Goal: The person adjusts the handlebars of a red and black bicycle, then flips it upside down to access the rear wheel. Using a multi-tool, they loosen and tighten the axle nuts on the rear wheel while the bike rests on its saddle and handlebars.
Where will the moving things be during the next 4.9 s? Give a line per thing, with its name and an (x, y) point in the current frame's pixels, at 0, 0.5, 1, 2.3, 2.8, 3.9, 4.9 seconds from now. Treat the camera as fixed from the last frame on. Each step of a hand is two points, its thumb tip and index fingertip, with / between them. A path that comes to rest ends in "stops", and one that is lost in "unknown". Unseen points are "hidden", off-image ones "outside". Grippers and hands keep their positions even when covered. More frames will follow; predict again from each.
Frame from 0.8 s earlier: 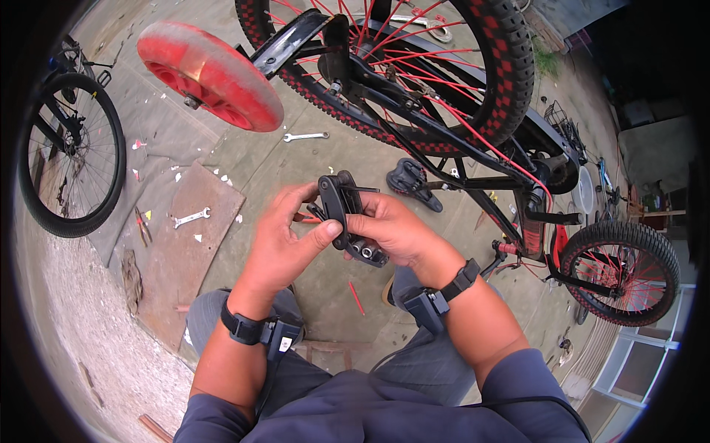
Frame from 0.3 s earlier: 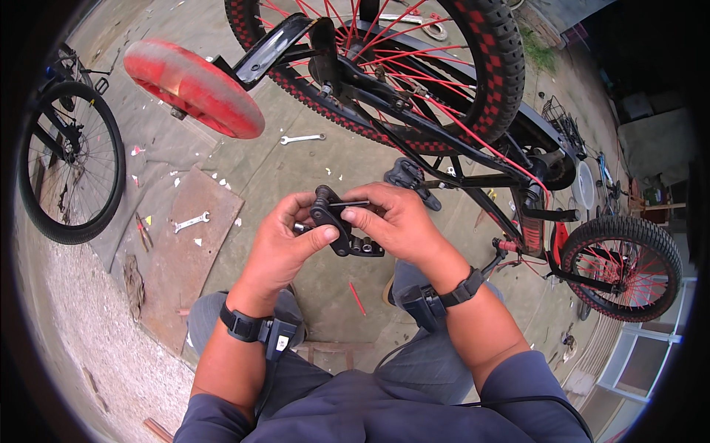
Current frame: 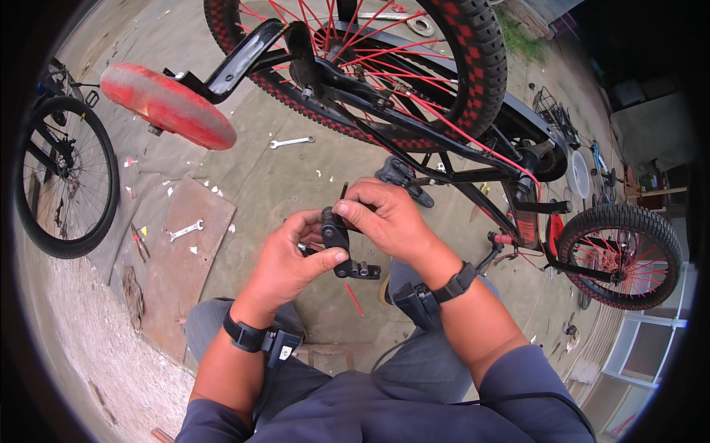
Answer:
black folding multi-tool: (337, 239) (326, 232) (341, 189) (365, 167) (358, 160) (354, 167) (360, 167)
left hand: (346, 254)/(328, 216) (309, 220)/(330, 196) (310, 158)/(349, 161) (360, 146)/(362, 139) (360, 169)/(361, 127) (347, 145)/(353, 136) (359, 148)/(355, 134)
right hand: (339, 208)/(339, 206) (366, 155)/(356, 152) (391, 113)/(385, 98) (394, 117)/(384, 104) (391, 121)/(386, 104) (390, 124)/(385, 105) (388, 128)/(385, 104)

